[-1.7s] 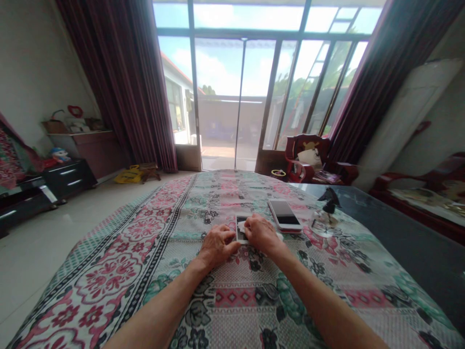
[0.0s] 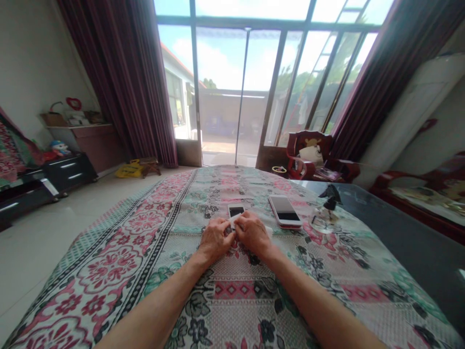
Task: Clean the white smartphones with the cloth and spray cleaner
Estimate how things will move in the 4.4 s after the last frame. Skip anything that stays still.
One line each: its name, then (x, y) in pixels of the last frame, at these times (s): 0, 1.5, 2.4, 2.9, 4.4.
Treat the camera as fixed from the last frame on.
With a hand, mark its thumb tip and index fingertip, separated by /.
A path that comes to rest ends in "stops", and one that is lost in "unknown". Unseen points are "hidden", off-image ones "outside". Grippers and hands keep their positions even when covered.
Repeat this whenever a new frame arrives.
small white cloth: (235, 221) (233, 228) (234, 228) (248, 225) (245, 223)
right hand: (236, 224)/(236, 228) (237, 231)/(232, 230) (235, 232)/(232, 231) (251, 227)/(248, 228) (248, 226)/(245, 224)

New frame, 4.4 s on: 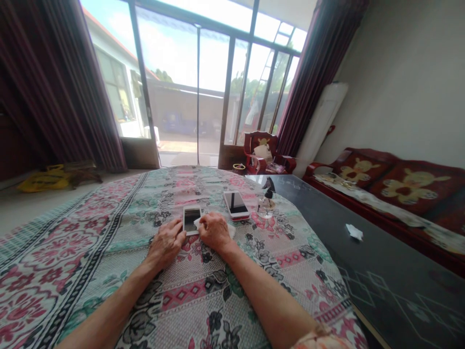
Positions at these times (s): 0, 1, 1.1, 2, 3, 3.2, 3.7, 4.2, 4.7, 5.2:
small white smartphone: (192, 220) (193, 225) (193, 225) (193, 228) (191, 229) (192, 227) (192, 229) (194, 226) (188, 226) (186, 229)
small white cloth: (199, 223) (203, 223) (200, 223) (190, 217) (187, 215) (193, 211) (185, 215) (196, 210) (203, 215) (197, 216)
left hand: (183, 231)/(187, 226) (180, 237)/(190, 227) (180, 237)/(190, 228) (181, 236)/(188, 228) (181, 237)/(189, 228) (181, 235)/(190, 228) (181, 236)/(190, 231) (195, 240)/(192, 223) (177, 242)/(190, 221) (173, 244)/(173, 227)
right hand: (202, 225)/(200, 224) (206, 223)/(203, 224) (203, 225)/(201, 225) (194, 216)/(193, 217) (189, 216)/(187, 219) (198, 212)/(196, 215) (187, 214)/(186, 218) (200, 208)/(196, 209) (207, 211)/(205, 213) (200, 215)/(198, 217)

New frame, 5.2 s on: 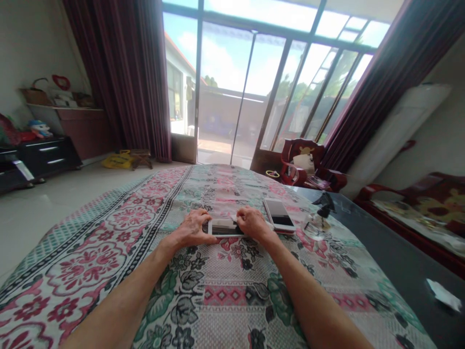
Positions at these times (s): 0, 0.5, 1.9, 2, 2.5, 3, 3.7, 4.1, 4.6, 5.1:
small white cloth: (236, 217) (218, 222) (245, 233) (245, 236) (234, 234) (229, 224) (226, 224) (215, 247) (248, 221) (245, 220)
left hand: (213, 239)/(213, 222) (215, 242)/(215, 222) (215, 242)/(213, 222) (215, 242)/(213, 222) (211, 244)/(213, 222) (212, 244)/(214, 224) (212, 244)/(214, 224) (210, 244)/(214, 224) (208, 242)/(212, 221) (231, 245)/(233, 221)
right hand: (240, 217)/(237, 219) (221, 223)/(219, 227) (249, 236)/(243, 234) (250, 238)/(243, 236) (237, 241)/(232, 238) (233, 223)/(227, 223) (228, 223)/(222, 224) (221, 242)/(210, 247) (253, 219)/(246, 218) (249, 220)/(242, 218)

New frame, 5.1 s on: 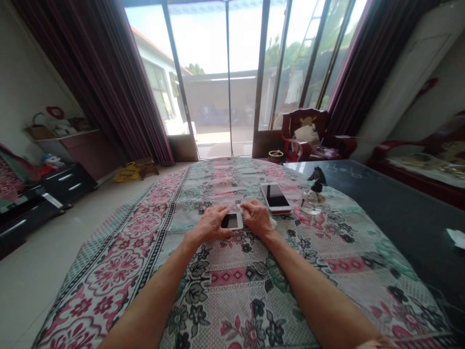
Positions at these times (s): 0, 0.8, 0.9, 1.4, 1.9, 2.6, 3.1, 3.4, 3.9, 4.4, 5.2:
small white smartphone: (229, 221) (216, 213) (216, 214) (219, 213) (218, 217) (212, 224) (218, 228) (219, 228) (212, 219) (209, 214) (211, 213)
small white cloth: (242, 209) hidden hidden hidden hidden hidden hidden hidden hidden hidden (224, 208)
left hand: (231, 234)/(231, 212) (217, 223)/(222, 204) (219, 224)/(223, 204) (216, 224)/(223, 205) (214, 227)/(224, 207) (204, 206)/(198, 201) (211, 243)/(225, 213) (215, 243)/(226, 219) (215, 233)/(221, 214) (212, 227)/(219, 208) (213, 225)/(220, 208)
right hand: (246, 209)/(240, 208) (242, 206)/(235, 204) (242, 205)/(235, 204) (241, 205)/(235, 205) (241, 206)/(234, 205) (240, 206)/(234, 206) (241, 206)/(234, 205) (240, 207)/(234, 206) (240, 207)/(234, 207) (232, 208)/(227, 205) (227, 210)/(220, 208)

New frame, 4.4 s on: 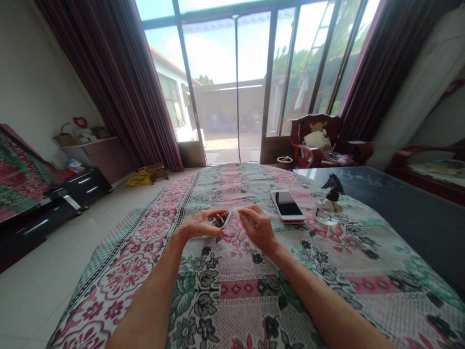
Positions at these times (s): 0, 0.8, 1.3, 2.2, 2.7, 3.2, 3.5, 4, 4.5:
small white cloth: hidden (235, 215) (228, 217) (235, 216) (234, 218) (224, 226) (235, 216) (232, 217) (231, 219)
right hand: (243, 215)/(237, 212) (238, 218)/(231, 215) (233, 221)/(226, 219) (239, 218)/(233, 216) (238, 219)/(232, 217) (229, 228)/(224, 228) (239, 216)/(233, 213) (235, 219)/(229, 216) (235, 221)/(230, 220)

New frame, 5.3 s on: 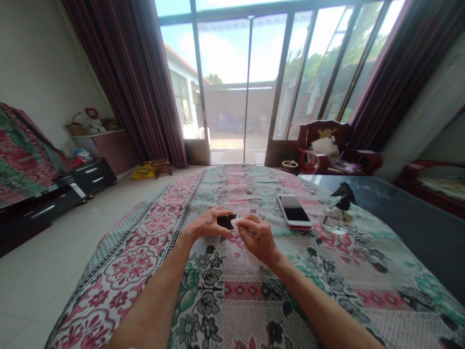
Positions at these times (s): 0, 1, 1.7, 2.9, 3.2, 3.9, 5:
small white smartphone: (225, 222) (230, 228) stops
small white cloth: (235, 224) (257, 247) (260, 244) (248, 225) (249, 227) (237, 241) (231, 238)
left hand: (231, 237)/(236, 215) (217, 234)/(226, 213) (224, 240)/(223, 214) (226, 237)/(222, 214) (226, 237)/(222, 214) (226, 238)/(222, 213) (225, 239)/(226, 216)
right hand: (241, 224)/(235, 224) (253, 219)/(249, 219) (257, 218)/(254, 218) (253, 226)/(247, 225) (253, 228)/(246, 227) (245, 238)/(240, 240) (236, 240)/(231, 240)

